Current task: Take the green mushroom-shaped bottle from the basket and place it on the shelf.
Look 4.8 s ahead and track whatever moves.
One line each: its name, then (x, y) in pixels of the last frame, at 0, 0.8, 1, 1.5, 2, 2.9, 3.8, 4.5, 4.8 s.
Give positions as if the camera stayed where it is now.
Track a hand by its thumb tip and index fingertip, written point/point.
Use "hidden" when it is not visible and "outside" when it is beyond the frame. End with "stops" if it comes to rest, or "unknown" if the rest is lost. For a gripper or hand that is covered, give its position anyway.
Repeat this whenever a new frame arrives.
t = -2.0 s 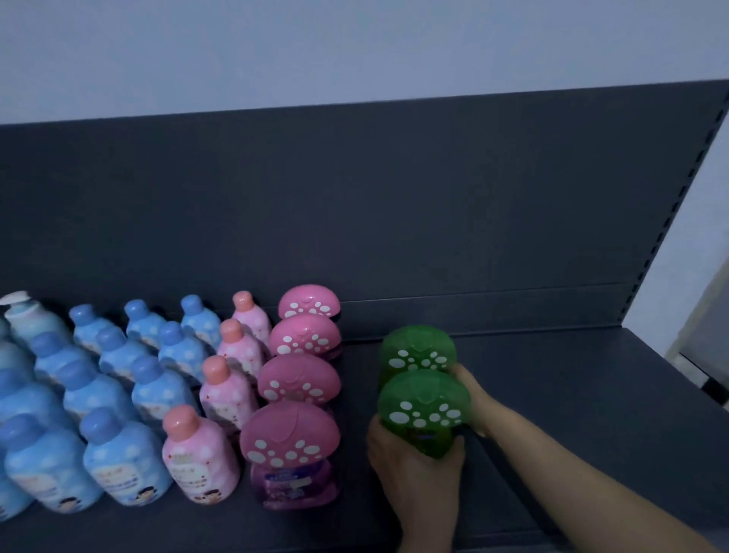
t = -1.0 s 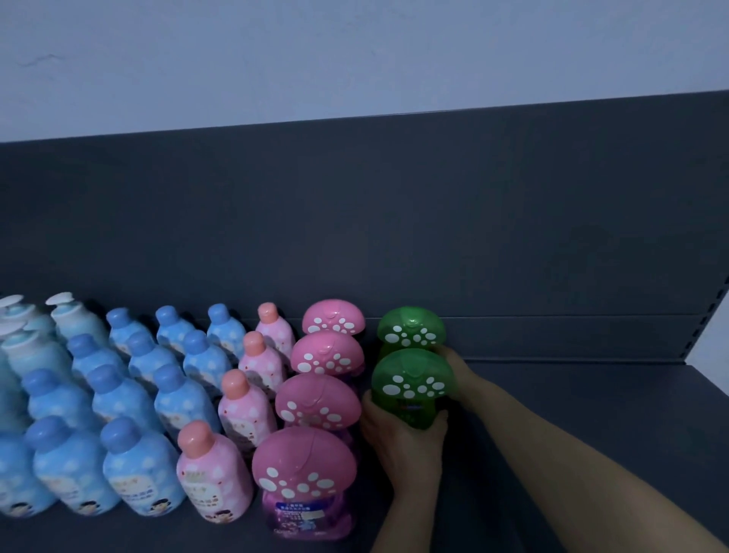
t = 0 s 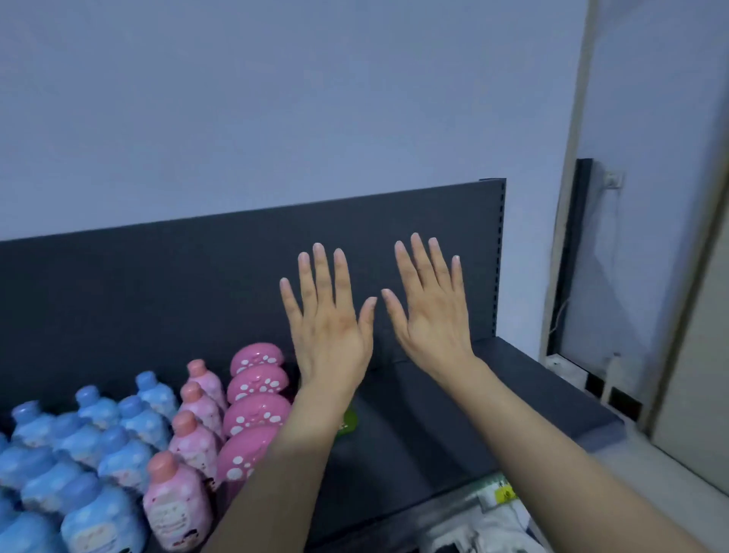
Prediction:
green mushroom-shaped bottle: hidden outside outside outside outside outside outside outside (621, 540)
left hand: (366, 292)/(329, 251) (716, 493)/(672, 428) outside/(703, 502) outside outside outside outside outside (643, 546)/(616, 545)
right hand: (388, 287)/(401, 244) outside outside outside outside outside outside outside (612, 546)/(596, 524)

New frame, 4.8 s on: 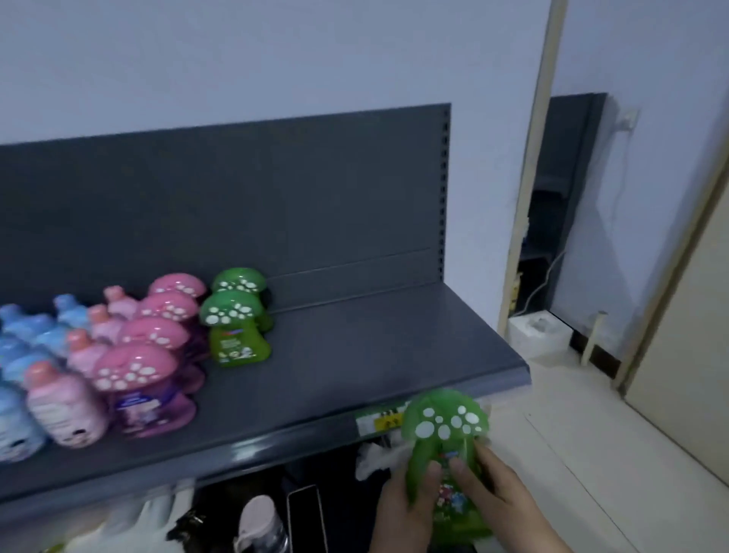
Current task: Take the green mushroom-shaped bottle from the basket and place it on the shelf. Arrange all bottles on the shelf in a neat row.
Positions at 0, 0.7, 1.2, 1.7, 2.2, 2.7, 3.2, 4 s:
green mushroom-shaped bottle: (449, 462) (214, 363) (213, 366) (222, 367) stops
pink mushroom-shaped bottle: (142, 389) (142, 389) (142, 389) (147, 385) (153, 384) (156, 385) stops
left hand: (454, 467)/(450, 467) (194, 370)/(226, 365) (145, 406)/(85, 385) (172, 412)/(140, 379) (177, 409)/(144, 377) (177, 409)/(150, 376) (49, 351)/(39, 311) (181, 300)/(188, 281)
right hand: (446, 467)/(438, 448) (234, 385)/(239, 361) (219, 388)/(229, 363) (225, 407)/(230, 374) (226, 408)/(232, 376) (226, 406)/(233, 374) (296, 355)/(286, 333) (256, 303)/(245, 306)

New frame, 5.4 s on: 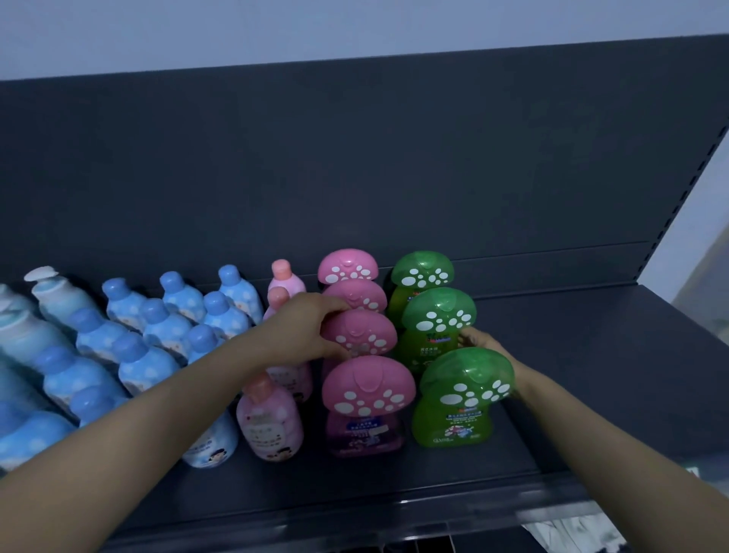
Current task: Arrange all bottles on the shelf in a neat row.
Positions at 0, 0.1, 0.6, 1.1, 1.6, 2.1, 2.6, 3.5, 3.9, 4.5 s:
small pink bottle: (269, 418) (269, 418) (269, 418) (269, 418) (269, 418) (276, 411) (275, 413) (234, 425) stops
small blue bottle: (210, 439) (210, 439) (210, 439) (210, 439) (210, 439) (208, 415) (206, 420) (201, 429) stops
small blue bottle: (122, 433) (122, 433) (122, 433) (122, 433) (122, 433) (122, 433) (122, 433) (122, 433) (118, 433) (143, 426)
small blue bottle: (40, 448) (40, 448) (40, 448) (40, 448) (40, 448) (40, 448) (40, 448) (40, 448) (39, 444) (66, 434)
left hand: (355, 352)/(356, 311) (354, 352)/(356, 307) (398, 459)/(349, 394) (382, 450)/(362, 400) (292, 507)/(253, 440) (229, 439)/(173, 393) (236, 436)/(187, 405) (159, 501)/(72, 441) (73, 455)/outside (90, 459)/(43, 421)
right hand: (443, 356)/(432, 334) (438, 354)/(432, 334) (488, 454)/(480, 390) (468, 447)/(461, 401) (490, 472)/(512, 428) (244, 446)/(304, 395) (239, 440)/(293, 400) (216, 479)/(289, 416) (85, 480)/(114, 412) (99, 459)/(161, 406)

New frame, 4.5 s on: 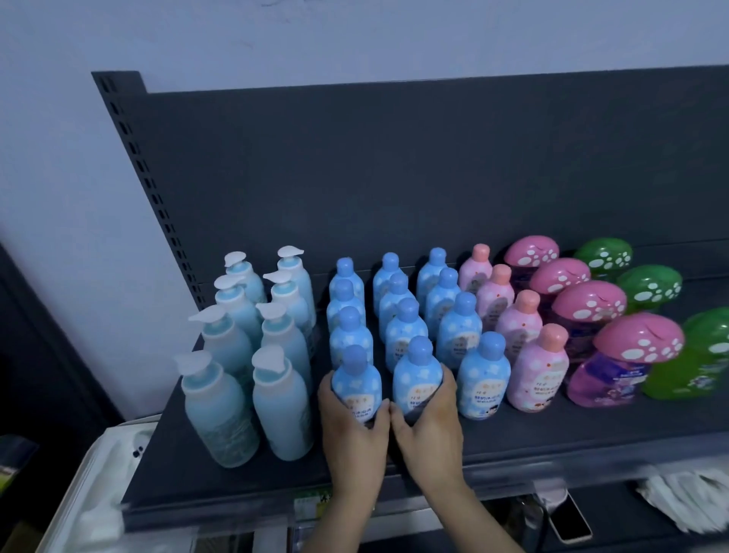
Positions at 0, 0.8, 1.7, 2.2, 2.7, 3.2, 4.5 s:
left hand: (385, 404)/(342, 371) (355, 219)/(314, 185) (336, 288)/(338, 279) (347, 318)/(345, 288) (358, 349)/(364, 320) (391, 344)/(353, 289) (246, 433)/(170, 410)
right hand: (389, 405)/(432, 362) (393, 231)/(423, 199) (376, 286)/(384, 279) (407, 304)/(415, 291) (404, 344)/(408, 314) (444, 342)/(466, 298) (303, 467)/(321, 400)

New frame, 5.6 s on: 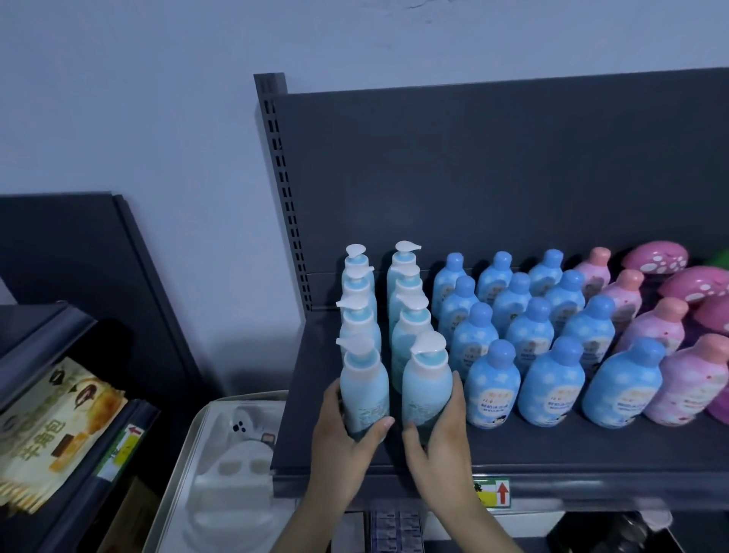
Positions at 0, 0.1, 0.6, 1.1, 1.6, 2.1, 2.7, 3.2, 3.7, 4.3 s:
left hand: (392, 422)/(360, 379) (391, 424)/(360, 381) (389, 426)/(359, 380) (331, 383)/(314, 355) (366, 345)/(360, 317) (364, 346)/(365, 321) (360, 309)/(366, 288) (376, 306)/(356, 290) (367, 311)/(362, 299) (344, 302)/(335, 277)
right hand: (403, 418)/(446, 367) (400, 420)/(443, 371) (399, 423)/(440, 372) (466, 362)/(481, 324) (397, 339)/(418, 323) (411, 337)/(417, 325) (400, 303)/(407, 289) (404, 301)/(406, 285) (404, 304)/(405, 287) (435, 293)/(420, 277)

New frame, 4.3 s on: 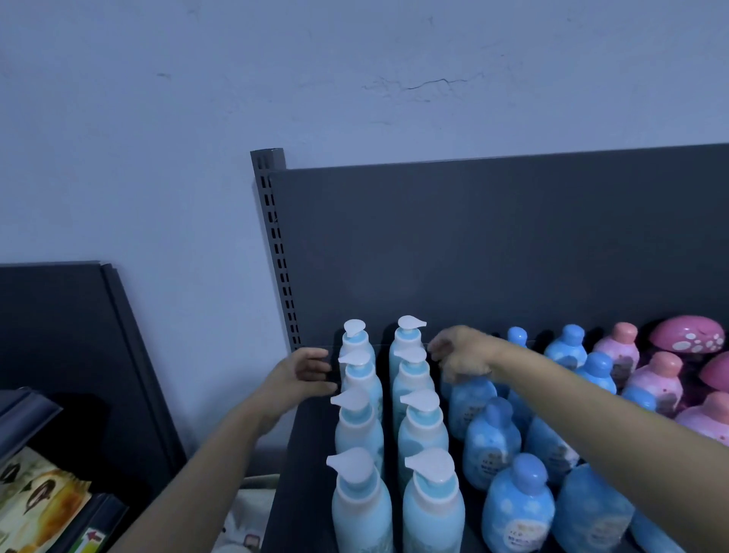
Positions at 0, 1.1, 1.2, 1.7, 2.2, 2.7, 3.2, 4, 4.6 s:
light blue pump bottle: (433, 511) (433, 511) (433, 511) (433, 511) (433, 511) (433, 511) (433, 511) (432, 512) (428, 496)
left hand: (341, 390)/(331, 357) (375, 353)/(363, 334) (374, 354)/(366, 332) (376, 355)/(367, 330) (375, 357)/(368, 332) (323, 352)/(314, 329) (353, 462)/(357, 420) outside/(354, 498) outside/(358, 503)
right hand: (444, 377)/(425, 355) (400, 349)/(403, 316) (401, 347)/(407, 315) (399, 349)/(411, 336) (402, 350)/(414, 340) (454, 326)/(446, 308) (419, 454)/(424, 428) outside/(453, 505) outside/(438, 490)

